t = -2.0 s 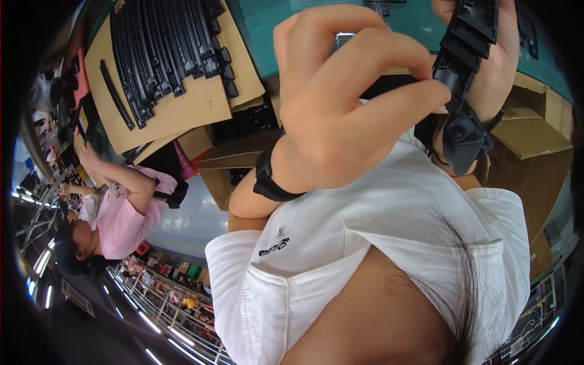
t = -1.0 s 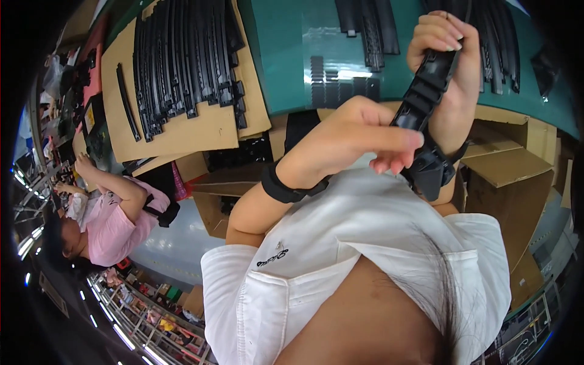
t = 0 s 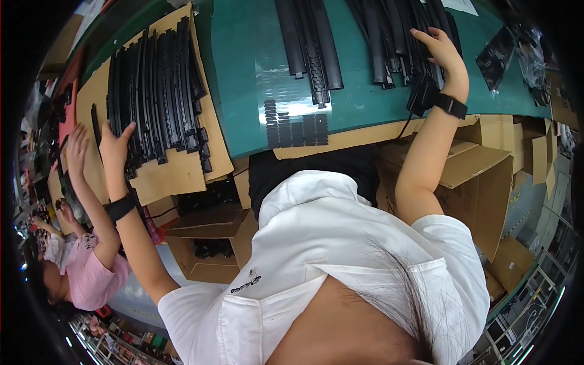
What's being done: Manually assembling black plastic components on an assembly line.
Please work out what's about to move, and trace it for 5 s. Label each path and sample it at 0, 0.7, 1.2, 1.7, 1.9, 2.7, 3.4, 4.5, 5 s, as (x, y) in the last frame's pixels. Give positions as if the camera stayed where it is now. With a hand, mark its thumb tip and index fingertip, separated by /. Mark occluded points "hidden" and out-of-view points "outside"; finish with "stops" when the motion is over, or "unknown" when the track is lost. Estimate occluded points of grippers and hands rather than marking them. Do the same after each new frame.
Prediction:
bundle of black plastic strips: (123, 105) (119, 121) (119, 121) (119, 121) (119, 121) (119, 121) hidden hidden hidden
bundle of black plastic strips: (415, 38) (403, 46) (306, 82) (280, 95) (273, 95) (179, 177) (188, 184) (232, 147) (248, 158)
left hand: (129, 122)/(110, 121) (259, 118)/(241, 85) (313, 120)/(303, 94) (257, 125)/(264, 115) (256, 125)/(256, 114) (137, 170)/(178, 201) (199, 194)/(201, 177) (231, 163)/(235, 144) (246, 179)/(259, 177)
right hand: (406, 28)/(428, 25) (390, 41)/(411, 34) (314, 46)/(313, 48) (281, 73)/(278, 65) (277, 78)/(271, 69) (227, 124)/(189, 125) (234, 114)/(231, 118) (227, 128)/(228, 113) (249, 94)/(249, 90)

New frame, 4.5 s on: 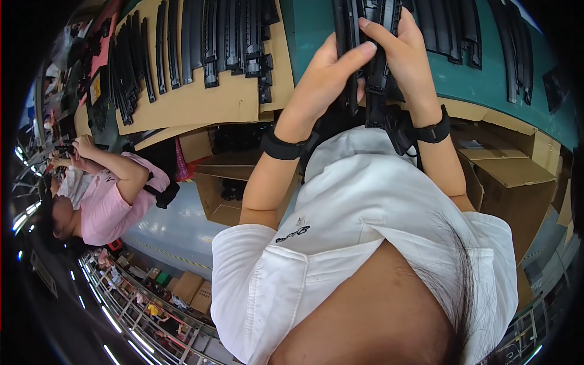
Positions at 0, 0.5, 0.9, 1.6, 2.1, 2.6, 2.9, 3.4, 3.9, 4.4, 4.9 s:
bundle of black plastic strips: (367, 41) (383, 60) (370, 65) (371, 62) (422, 76) (451, 70) (456, 63) (468, 59) (486, 62) (488, 63) (490, 65)
left hand: (372, 52)/(369, 40) (388, 77)/(395, 86) (367, 53)/(388, 73) (378, 62)/(389, 77) (418, 87)/(427, 115) (378, 51)/(380, 44) (385, 46)/(388, 44) (410, 36)/(409, 38) (468, 59)/(463, 57) (472, 60)/(467, 58) (474, 64)/(469, 61)
right hand: (365, 19)/(366, 6) outside (366, 17)/(361, 8) (362, 30)/(358, 20) (444, 42)/(419, 28) (472, 40)/(457, 29) (474, 34)/(459, 25) (496, 32)/(486, 26) (517, 39)/(507, 37) (521, 42)/(512, 38) (525, 47)/(514, 41)

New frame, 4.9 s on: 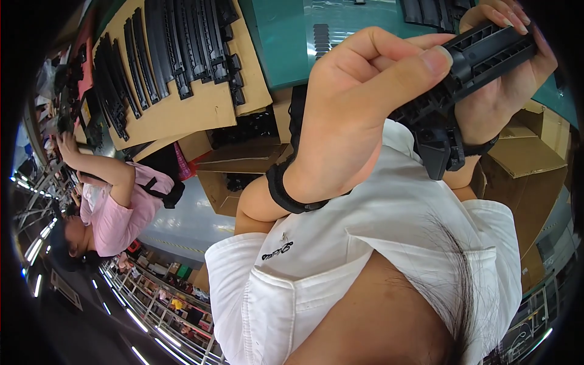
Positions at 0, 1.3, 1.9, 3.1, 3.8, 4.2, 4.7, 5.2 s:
bundle of black plastic strips: (481, 57) (483, 57) (476, 52) (461, 59) (463, 77) (467, 82) (473, 80) (477, 79)
left hand: (439, 69)/(431, 64) (421, 57)/(400, 18) (349, 56)/(351, 47) (342, 65)/(340, 63) (371, 90)/(369, 88) (390, 96)/(389, 93) (416, 104)/(417, 100) (448, 116)/(454, 116)

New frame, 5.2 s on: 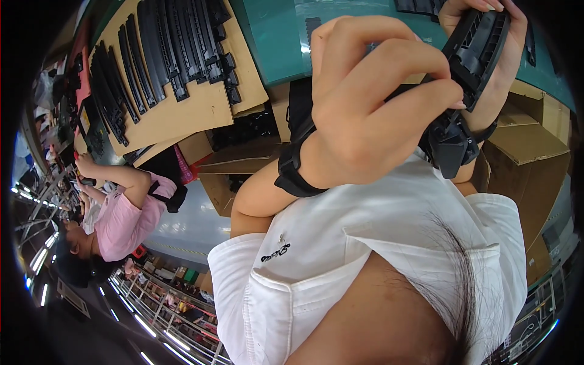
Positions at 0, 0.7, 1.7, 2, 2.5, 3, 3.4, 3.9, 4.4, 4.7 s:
bundle of black plastic strips: (474, 55) (457, 76) (471, 41) (471, 39) (473, 48) (471, 52) (472, 53) (476, 64) stops
left hand: (447, 89)/(454, 87) (437, 112)/(433, 130) (388, 45)/(379, 35) (381, 39)/(376, 34) (378, 37)/(371, 31) (372, 40)/(368, 35) (372, 42)/(368, 37) (391, 78)/(391, 72) (411, 90)/(409, 87) (416, 91)/(413, 89)

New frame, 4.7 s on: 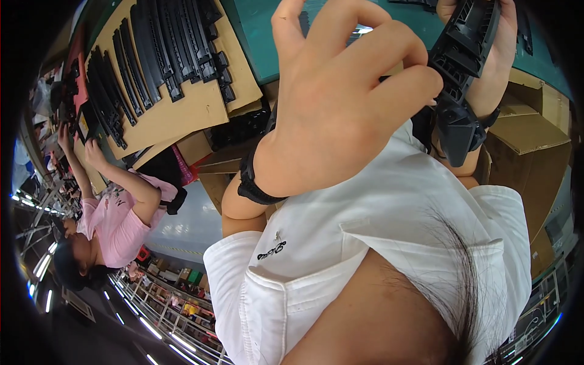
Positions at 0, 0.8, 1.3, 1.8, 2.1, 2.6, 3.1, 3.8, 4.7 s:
bundle of black plastic strips: (465, 44) (469, 52) (463, 57) (473, 52) (471, 53) (469, 47) (452, 29) (438, 25) (463, 30)
left hand: (396, 66)/(393, 64) (438, 104)/(420, 106) (437, 125)/(428, 132) (441, 107)/(431, 118) (433, 90)/(431, 112) (437, 82)/(423, 113) (425, 79)/(408, 88) (395, 52)/(404, 89) (348, 24)/(348, 21)

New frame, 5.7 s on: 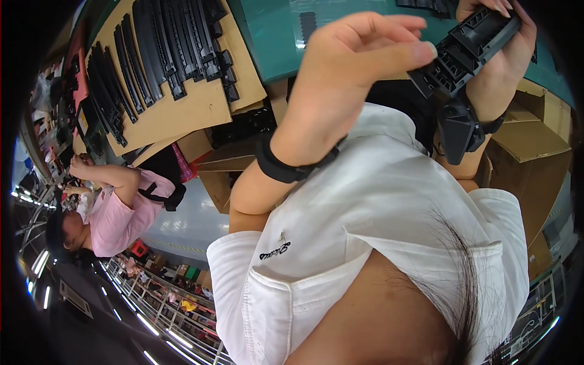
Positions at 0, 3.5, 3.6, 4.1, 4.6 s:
bundle of black plastic strips: (473, 44) (505, 61) (501, 62) (500, 74) (490, 74)
small black adhesive pad: (438, 49) (482, 73) hidden hidden hidden
left hand: (419, 44)/(415, 44) (471, 80)/(439, 30) (471, 96)/(442, 34) (456, 110)/(430, 38) (445, 103)/(421, 39)

